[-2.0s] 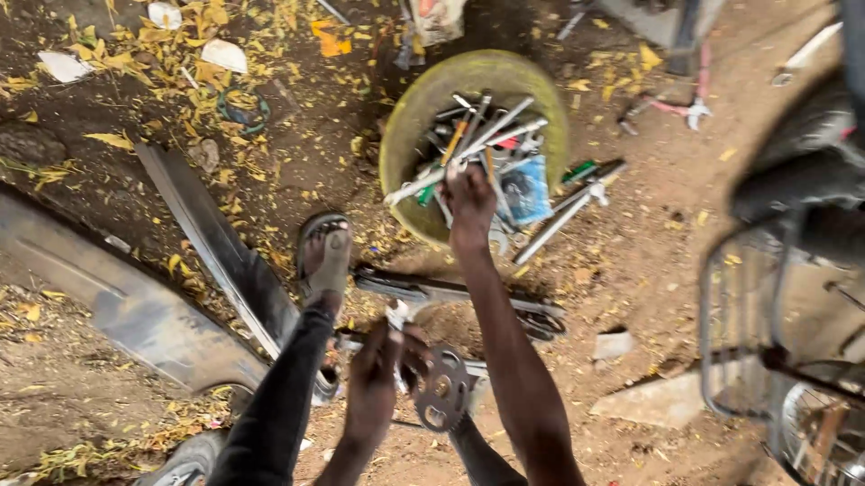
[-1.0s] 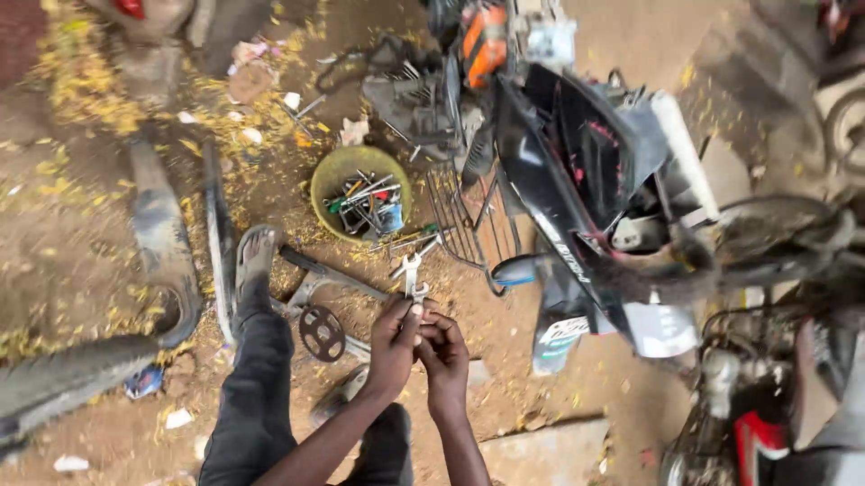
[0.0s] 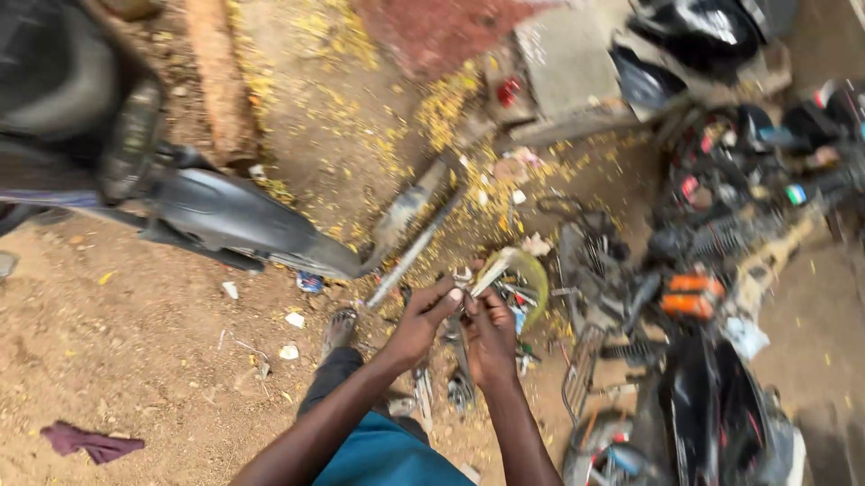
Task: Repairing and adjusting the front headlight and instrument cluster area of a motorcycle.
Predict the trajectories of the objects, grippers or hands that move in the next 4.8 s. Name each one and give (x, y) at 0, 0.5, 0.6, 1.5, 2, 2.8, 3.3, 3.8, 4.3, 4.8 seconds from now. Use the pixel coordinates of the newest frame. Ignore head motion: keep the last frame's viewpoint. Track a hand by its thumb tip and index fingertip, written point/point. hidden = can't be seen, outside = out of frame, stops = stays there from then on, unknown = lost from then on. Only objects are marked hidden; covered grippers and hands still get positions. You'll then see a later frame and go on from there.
short steel open-ended spanner: (459, 289) (69, 135) (21, 108) outside outside hidden hidden outside stops
long silver open-ended spanner: (487, 277) (433, 198) (436, 190) outside outside outside outside outside outside hidden
black motorcycle headlight cowl: (74, 108) (74, 108) (74, 108) (71, 164) (74, 139) (110, 111) (123, 137) (111, 145) stops
left hand: (458, 298)/(470, 291) (80, 134)/(102, 147) (39, 107)/(61, 129) outside outside outside outside outside outside outside
right hand: (471, 298)/(469, 284) (429, 221)/(423, 207) (432, 210)/(427, 198) outside outside outside outside outside outside outside

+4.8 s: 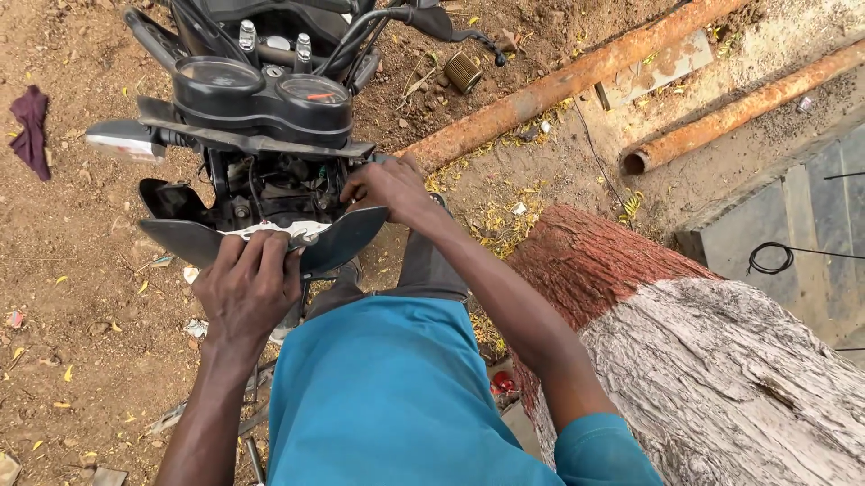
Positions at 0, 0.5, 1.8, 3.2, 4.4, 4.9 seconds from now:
short steel open-ended spanner: (292, 242) (294, 243) (290, 241) (290, 238) (293, 240) (270, 249)
long silver open-ended spanner: hidden hidden (389, 169) (357, 178) hidden hidden
left hand: (292, 247)/(283, 243) (295, 249)/(284, 245) (286, 244)/(279, 243) (292, 243)/(282, 240) (292, 243)/(286, 242) (268, 253)/(267, 241)
right hand: (350, 218)/(348, 199) (350, 212)/(345, 209) (368, 183)/(371, 163) (352, 176)/(360, 163) (352, 199)/(355, 184) (346, 194)/(341, 175)

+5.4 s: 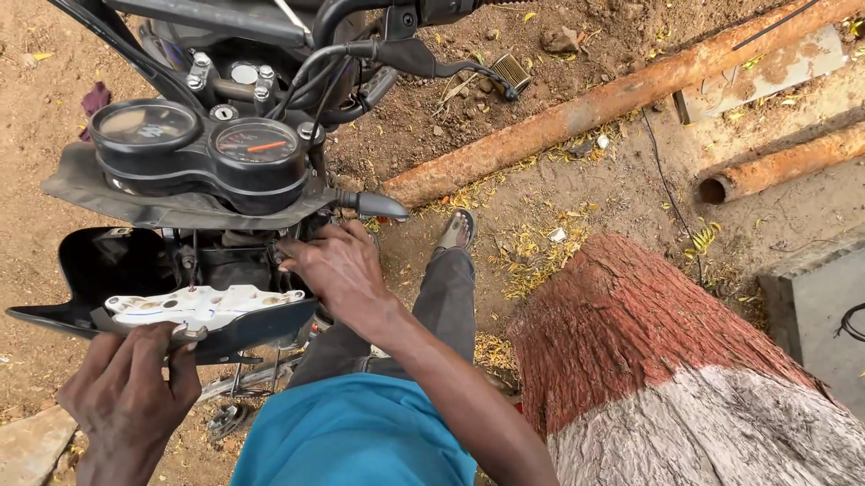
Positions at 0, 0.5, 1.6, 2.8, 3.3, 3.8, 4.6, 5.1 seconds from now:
long silver open-ended spanner: hidden hidden (310, 250) hidden (307, 239) (302, 240) (287, 239) (283, 242)
black motorcycle headlight cowl: (176, 320) (179, 318) (175, 320) (134, 331) (115, 334) stops
left hand: (173, 343)/(167, 328) (182, 342)/(175, 329) (186, 339)/(181, 330) (183, 335)/(165, 347) (173, 332)/(147, 352) (171, 328)/(158, 341) stops
right hand: (300, 268)/(282, 242) (297, 279)/(293, 259) (316, 293)/(308, 278) (322, 257)/(311, 233) (310, 246)/(313, 232) (304, 242)/(310, 228) (296, 243)/(310, 223) (288, 240)/(298, 233)

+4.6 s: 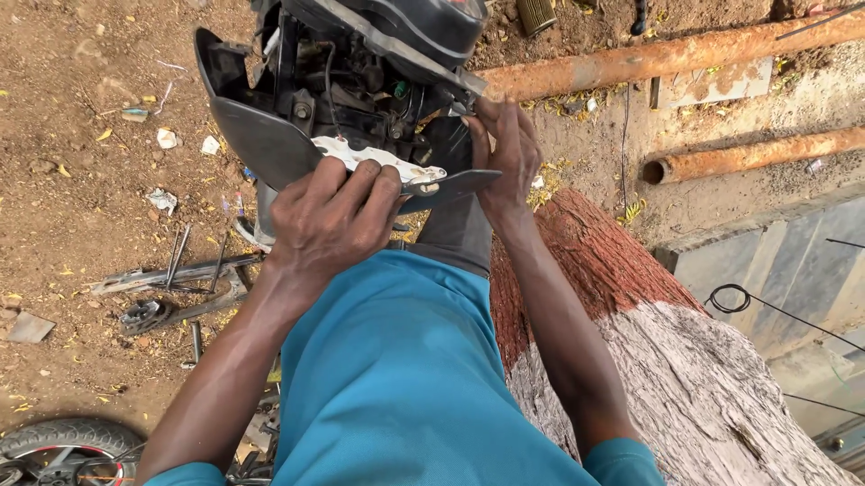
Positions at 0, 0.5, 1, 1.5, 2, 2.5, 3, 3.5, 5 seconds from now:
short steel open-ended spanner: (408, 190) (408, 190) (406, 186) (405, 180) (409, 180) (411, 180) (394, 214) (318, 326) outside
long silver open-ended spanner: (459, 111) (451, 113) (444, 116) (436, 118) (461, 116) (486, 114) (511, 112) (542, 231) outside
black motorcycle headlight cowl: (331, 165) (336, 162) (335, 161) (331, 163) (335, 166) (346, 176) (335, 205) (328, 278) hidden
left hand: (386, 171)/(379, 180) (388, 180)/(383, 178) (383, 176)/(376, 184) (388, 173)/(378, 176) (392, 178)/(378, 178) (400, 177)/(382, 179) (402, 219)/(384, 206) (328, 348)/(346, 296) outside
right hand: (472, 117)/(493, 100) (467, 112)/(472, 107) (465, 110)/(472, 116) (454, 122)/(462, 114) (427, 155)/(420, 139) (437, 158)/(420, 140) (550, 106)/(545, 101) (522, 242)/(505, 237) outside

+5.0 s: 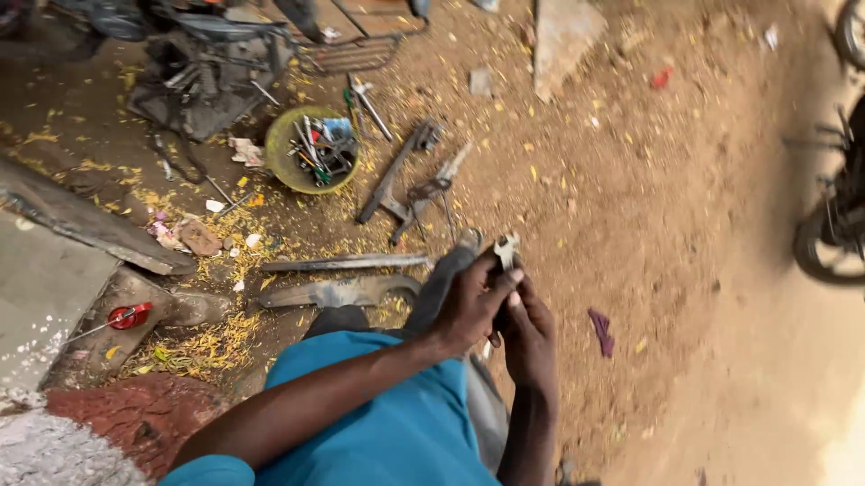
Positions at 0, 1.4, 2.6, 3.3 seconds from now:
short steel open-ended spanner: (504, 270) (412, 115) hidden hidden
long silver open-ended spanner: (503, 294) (419, 117) (362, 161) (331, 173)
left hand: (517, 273)/(519, 274) (418, 114)/(416, 117) (347, 160)/(348, 162) (327, 158)/(329, 162)
right hand: (515, 298)/(510, 264) (427, 133)/(417, 138) (369, 162)/(363, 162) (333, 169)/(335, 169)

